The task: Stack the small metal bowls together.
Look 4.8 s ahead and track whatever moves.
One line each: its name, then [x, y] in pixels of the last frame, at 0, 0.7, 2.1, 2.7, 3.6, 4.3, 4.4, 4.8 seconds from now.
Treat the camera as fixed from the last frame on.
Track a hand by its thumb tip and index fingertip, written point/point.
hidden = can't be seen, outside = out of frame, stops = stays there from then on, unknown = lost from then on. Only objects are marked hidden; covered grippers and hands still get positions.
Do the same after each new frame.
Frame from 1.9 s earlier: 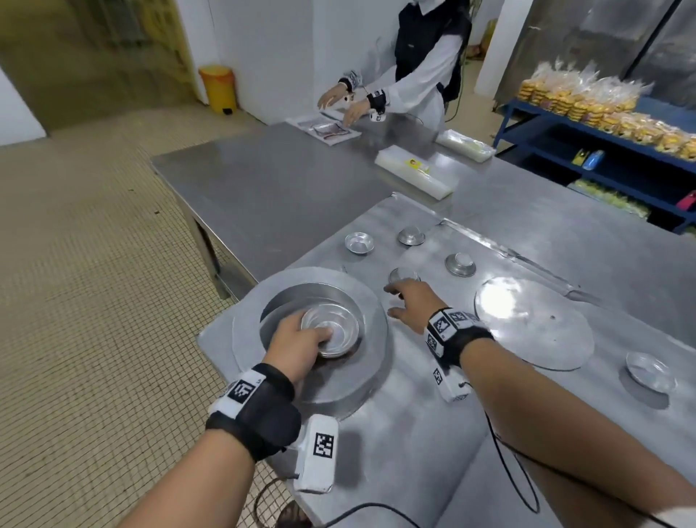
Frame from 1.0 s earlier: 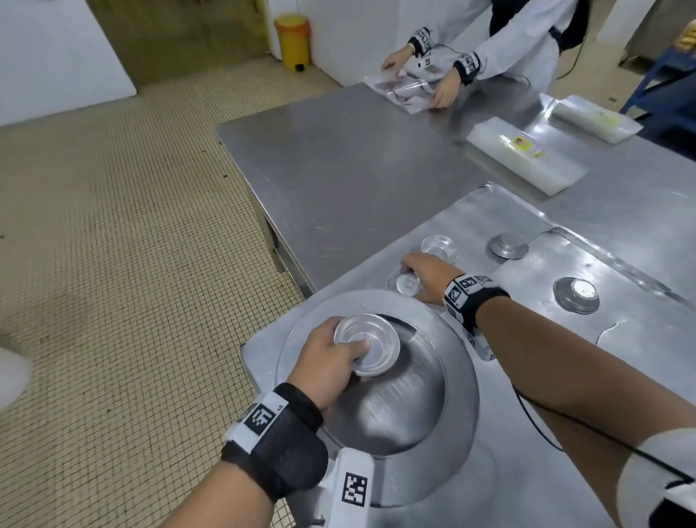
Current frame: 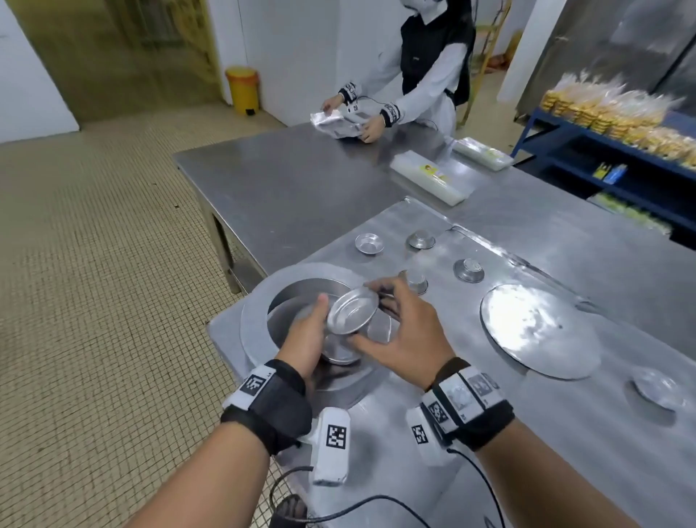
stack of small metal bowls: [339, 346] [343, 349] [327, 311] [322, 315] [327, 312] [305, 264] stops
small metal bowl: [352, 311] [345, 343] hidden hidden hidden hidden hidden hidden
small metal bowl: [413, 282] [413, 282] [405, 268] [337, 280] hidden hidden hidden hidden
left hand: [332, 291]/[352, 313] [341, 348]/[345, 336] [326, 306]/[333, 292] [327, 268]/[344, 293] [325, 311]/[332, 299] [307, 257]/[309, 254] stops
right hand: [347, 342]/[368, 292] [372, 368]/[366, 319] [393, 280]/[410, 253] [324, 304]/[356, 270] [367, 314]/[363, 291] [360, 249]/[375, 232] [357, 247]/[374, 230] [350, 252]/[368, 234]

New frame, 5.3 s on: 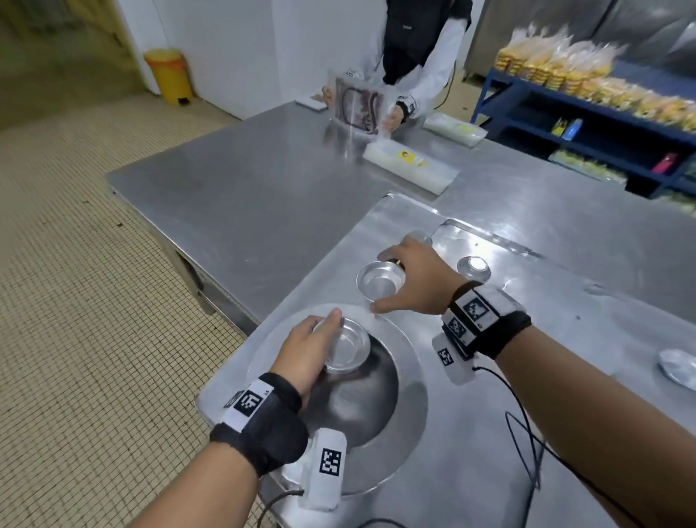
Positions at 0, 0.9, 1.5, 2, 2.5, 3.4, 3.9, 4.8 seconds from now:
stack of small metal bowls: [344, 345] [390, 373] [361, 333] [337, 318] [339, 322] [397, 360] [420, 354] [413, 321]
small metal bowl: [381, 281] [395, 367] hidden hidden hidden hidden hidden hidden
small metal bowl: [419, 238] [419, 238] [419, 238] [413, 243] [411, 243] [415, 323] [417, 343] hidden
left hand: [346, 305]/[350, 323] [385, 365]/[392, 352] [359, 330]/[365, 321] [334, 308]/[341, 300] [332, 318]/[338, 310] [395, 306]/[407, 326] [421, 351]/[421, 340] [408, 318]/[412, 314]
right hand: [372, 311]/[381, 265] [399, 421]/[388, 344] [415, 283]/[417, 270] [407, 246]/[425, 232] [407, 251]/[425, 233] [420, 354]/[435, 309] [441, 377]/[434, 323] [464, 257]/[480, 258]

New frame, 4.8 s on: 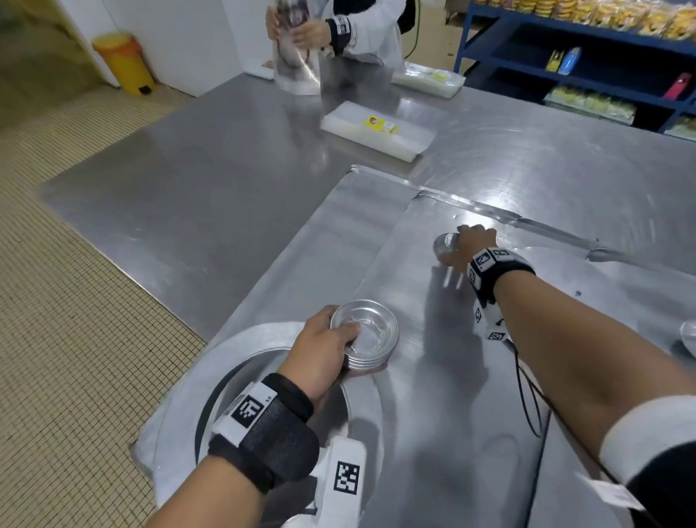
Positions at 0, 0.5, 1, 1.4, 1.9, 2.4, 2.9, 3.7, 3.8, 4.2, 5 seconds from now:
stack of small metal bowls: [364, 334] [368, 354] [405, 427] [449, 481] [476, 502] outside [592, 470] [589, 507] [591, 525] outside outside
small metal bowl: [447, 247] [435, 253] [453, 358] [469, 455] hidden hidden hidden hidden hidden hidden hidden
small metal bowl: [689, 337] [689, 337] [689, 337] [689, 337] [689, 337] [689, 337] [691, 338] [639, 362] [627, 388] [570, 508] hidden
left hand: [357, 333]/[364, 324] [362, 353]/[368, 341] [403, 380]/[410, 390] [467, 443]/[458, 423] [476, 503]/[480, 468] outside/[529, 506] [590, 472]/[583, 447] [591, 505]/[583, 483] [605, 515]/[590, 495] outside outside
right hand: [437, 237]/[458, 234] [431, 262]/[450, 238] [433, 384]/[474, 319] [462, 515]/[506, 442] outside/[522, 476] outside/[620, 493] outside [673, 428]/outside [668, 474]/[686, 396] outside outside

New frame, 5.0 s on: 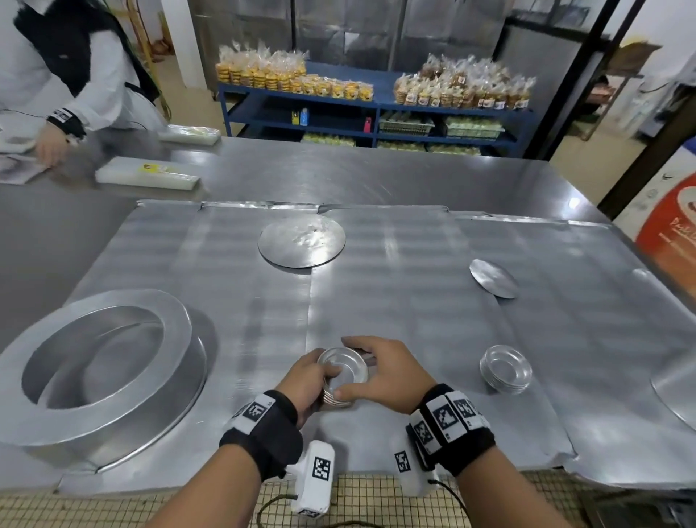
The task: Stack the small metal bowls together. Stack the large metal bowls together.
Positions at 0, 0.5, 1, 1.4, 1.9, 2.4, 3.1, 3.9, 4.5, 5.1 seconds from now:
stack of small metal bowls: [343, 376] [415, 382] [452, 374] [461, 357] [427, 284] [402, 205] [398, 193] stops
second stack of small metal bowls: [506, 369] [506, 369] [511, 369] [505, 359] [470, 287] [435, 202] [426, 194] stops
left hand: [335, 375]/[345, 359] [412, 378]/[413, 370] [449, 373]/[450, 364] [457, 359]/[453, 354] [423, 290]/[420, 282] [401, 208]/[395, 204] [396, 195]/[391, 196] [405, 185]/[398, 188] [350, 221]/[340, 225] [135, 329]/[113, 317]
right hand: [334, 392]/[341, 336] [466, 355]/[470, 341] [514, 375]/[518, 370] [510, 369]/[513, 356] [472, 292]/[477, 287] [438, 209]/[443, 204] [427, 193]/[433, 195] [441, 188]/[442, 190] [385, 224]/[387, 217] [197, 312]/[214, 298]

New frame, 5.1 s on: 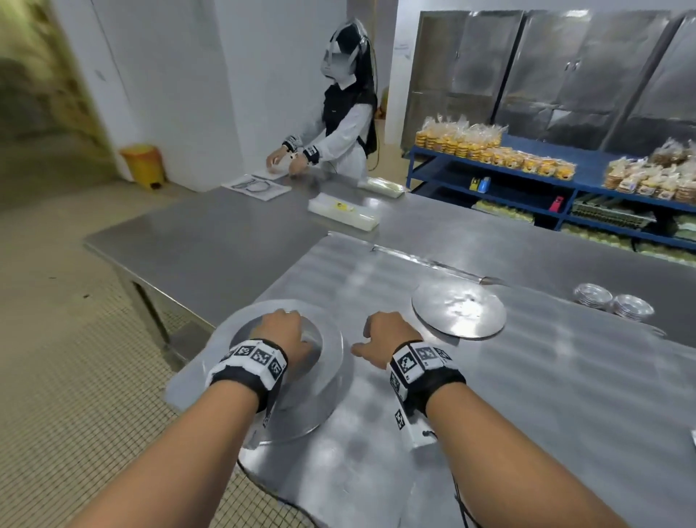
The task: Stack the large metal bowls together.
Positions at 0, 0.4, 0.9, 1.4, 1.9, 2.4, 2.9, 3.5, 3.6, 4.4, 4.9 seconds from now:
large round metal pan with open bottom: [277, 365] [278, 364] [328, 331] [460, 346] [541, 408] [533, 488] [518, 496] [530, 524] stops
large flat metal disc: [458, 308] [458, 308] [458, 308] [458, 308] [458, 308] [458, 308] [458, 308] [458, 308] [458, 308] [458, 308] [462, 289]
left hand: [305, 340]/[293, 323] [233, 355]/[208, 340] [282, 319]/[245, 309] [391, 309]/[399, 327] [476, 348]/[496, 359] [486, 455]/[504, 421] [483, 471]/[500, 439] [466, 340]/[453, 340] [456, 324]/[442, 320] [444, 317]/[423, 289] [448, 283]/[424, 258]
right hand: [354, 348]/[369, 340] [312, 353]/[332, 351] [367, 339]/[410, 317] [529, 396]/[581, 381] outside/[689, 445] outside outside [558, 369]/[577, 373] [536, 346]/[554, 353] [472, 313]/[499, 316] [481, 297]/[528, 290]

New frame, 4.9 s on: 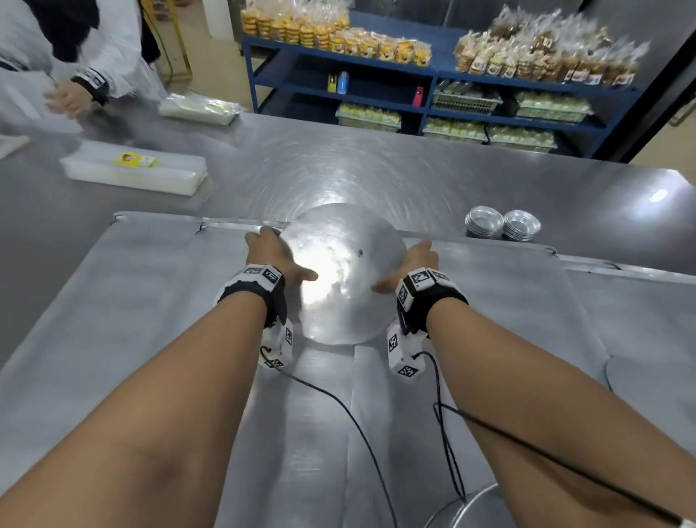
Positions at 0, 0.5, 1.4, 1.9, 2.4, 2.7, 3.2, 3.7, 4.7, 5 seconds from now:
large round metal pan with open bottom: [473, 512] [473, 512] [473, 512] [473, 512] [473, 512] [473, 512] [475, 506] [525, 434] outside outside
large flat metal disc: [343, 273] [427, 290] outside outside outside outside outside outside outside outside
left hand: [319, 273]/[276, 237] [387, 278]/[326, 208] outside/[488, 521] outside/[516, 520] outside outside/[538, 522] outside outside outside outside
right hand: [370, 282]/[425, 251] [485, 309]/[530, 232] outside outside outside outside outside outside outside outside

